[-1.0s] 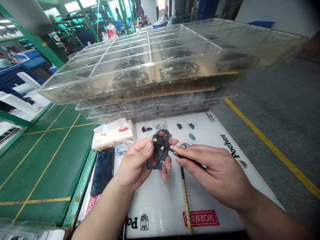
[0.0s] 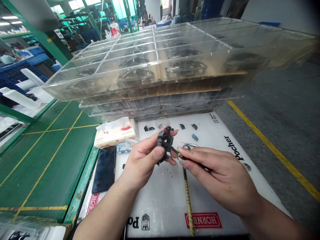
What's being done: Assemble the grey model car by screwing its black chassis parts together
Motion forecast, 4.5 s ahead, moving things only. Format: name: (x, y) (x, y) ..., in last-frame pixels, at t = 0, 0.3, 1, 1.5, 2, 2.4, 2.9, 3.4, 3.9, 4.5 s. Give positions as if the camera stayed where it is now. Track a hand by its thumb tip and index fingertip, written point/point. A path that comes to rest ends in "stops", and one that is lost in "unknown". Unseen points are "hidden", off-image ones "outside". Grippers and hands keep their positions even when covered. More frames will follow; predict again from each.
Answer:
grey model car body: (164, 143) (158, 137) (164, 142) (163, 142) (160, 144) (161, 144) (163, 144) (162, 147) (161, 150) (159, 156)
left hand: (164, 148)/(170, 129) (160, 141)/(157, 121) (169, 155)/(159, 129) (168, 159)/(159, 129) (165, 166)/(157, 132) (166, 162)/(157, 132) (170, 159)/(161, 133) (170, 167)/(159, 135) (148, 178)/(155, 140) (152, 186)/(156, 145)
right hand: (184, 159)/(172, 151) (184, 155)/(172, 145) (182, 158)/(173, 145) (184, 159)/(172, 147) (182, 158)/(170, 145) (184, 155)/(173, 143) (185, 155)/(172, 144) (184, 157)/(172, 146) (187, 163)/(172, 146) (188, 169)/(178, 149)

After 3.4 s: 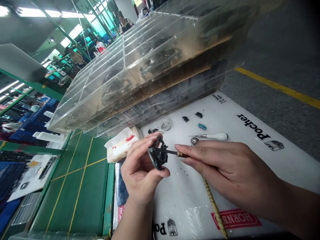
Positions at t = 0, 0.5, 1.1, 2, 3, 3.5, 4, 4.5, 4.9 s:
grey model car body: (158, 154) (154, 159) (155, 165) stops
flat file with red-brown handle: (197, 159) (194, 164) stops
left hand: (171, 173)/(152, 142) (144, 194)/(149, 149) (151, 200)/(150, 153) (154, 205)/(150, 153) (152, 209)/(151, 152) (144, 229)/(153, 155) (161, 215)/(154, 152) (169, 206)/(155, 153) (158, 216)/(155, 153)
right hand: (187, 157)/(170, 149) (191, 164)/(165, 152) (194, 169)/(169, 154) (191, 164)/(171, 158) (195, 166)/(171, 155) stops

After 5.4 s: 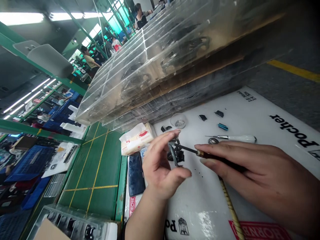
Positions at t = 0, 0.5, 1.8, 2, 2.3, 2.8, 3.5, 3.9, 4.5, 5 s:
grey model car body: (175, 152) (166, 141) (144, 146) (141, 145) (141, 146) (140, 146) (140, 146) (142, 148) (143, 148) (145, 149)
flat file with red-brown handle: (217, 160) (208, 157) (191, 172) (181, 177) (176, 175) (177, 173) (181, 170) (182, 168) (184, 164) (182, 161)
left hand: (189, 181)/(173, 135) (168, 153)/(162, 130) (134, 156)/(144, 132) (131, 155)/(141, 132) (131, 156)/(141, 133) (130, 158)/(140, 132) (137, 161)/(139, 134) (141, 160)/(140, 135) (144, 162)/(141, 135) (146, 161)/(142, 135)
right hand: (207, 156)/(193, 149) (202, 158)/(190, 141) (215, 168)/(203, 175) (203, 174)/(186, 179) (195, 173)/(175, 177) (201, 172)/(176, 178) (203, 171)/(182, 175) (198, 167)/(181, 169) (201, 166)/(182, 166) (201, 164)/(177, 162)

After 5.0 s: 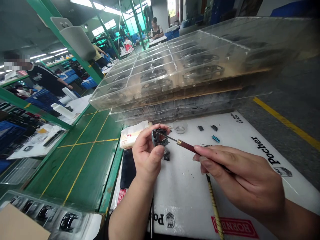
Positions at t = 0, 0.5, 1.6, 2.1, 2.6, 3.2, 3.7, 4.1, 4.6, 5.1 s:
grey model car body: (160, 138) (159, 138) (164, 147) (186, 152) (191, 160) (194, 162) (187, 161) (187, 161) (189, 162) (185, 156)
flat file with red-brown handle: (195, 150) (194, 151) (207, 159) (209, 174) stops
left hand: (161, 148)/(158, 127) (160, 149)/(158, 127) (162, 131)/(171, 133) (188, 140)/(190, 142) (197, 148)/(192, 151) (198, 148)/(190, 153) (191, 144)/(184, 152) (191, 144)/(184, 151) (197, 147)/(188, 151) (192, 142)/(181, 148)
right hand: (203, 159)/(191, 150) (202, 159)/(190, 152) (213, 162)/(203, 157) (196, 147)/(192, 144) (189, 142)/(209, 159) (190, 142)/(204, 159) (189, 155)/(191, 153) (188, 154)/(192, 155) (190, 149)/(205, 161) (190, 155)/(199, 160)

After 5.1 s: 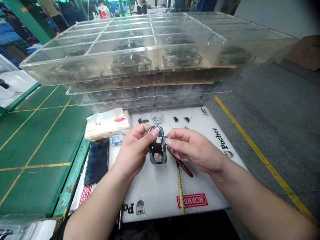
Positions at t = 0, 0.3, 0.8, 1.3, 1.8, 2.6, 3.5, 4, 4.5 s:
grey model car body: (158, 145) (158, 146) (159, 146) (157, 146) (158, 147) (157, 146) (155, 146) (153, 151) (155, 152)
left hand: (166, 130)/(155, 137) (165, 130)/(156, 137) (166, 130)/(156, 137) (162, 129)/(153, 137) (164, 130)/(155, 138) (161, 130)/(153, 136) (161, 127)/(150, 138) (163, 131)/(149, 142) (164, 132)/(152, 143)
right hand: (162, 144)/(171, 148) (161, 145)/(171, 148) (161, 144)/(172, 148) (164, 139)/(169, 150) (160, 142)/(166, 148) (164, 144)/(166, 152) (161, 142)/(164, 151) (160, 144)/(161, 135) (158, 146)/(161, 137)

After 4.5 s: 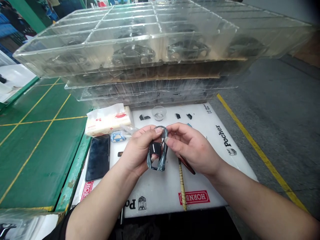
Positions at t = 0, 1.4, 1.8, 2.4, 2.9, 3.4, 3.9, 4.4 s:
grey model car body: (158, 149) (169, 135) (170, 135) (169, 136) (175, 133) (172, 134) stops
left hand: (168, 128)/(155, 139) (171, 130)/(160, 136) (169, 129)/(161, 135) (166, 126)/(162, 133) (171, 131)/(165, 132) (168, 129)/(163, 132) (169, 130)/(165, 132) (171, 133)/(166, 127)
right hand: (161, 142)/(164, 133) (176, 126)/(175, 130) (175, 126)/(175, 130) (175, 125)/(175, 130) (179, 117)/(182, 124) stops

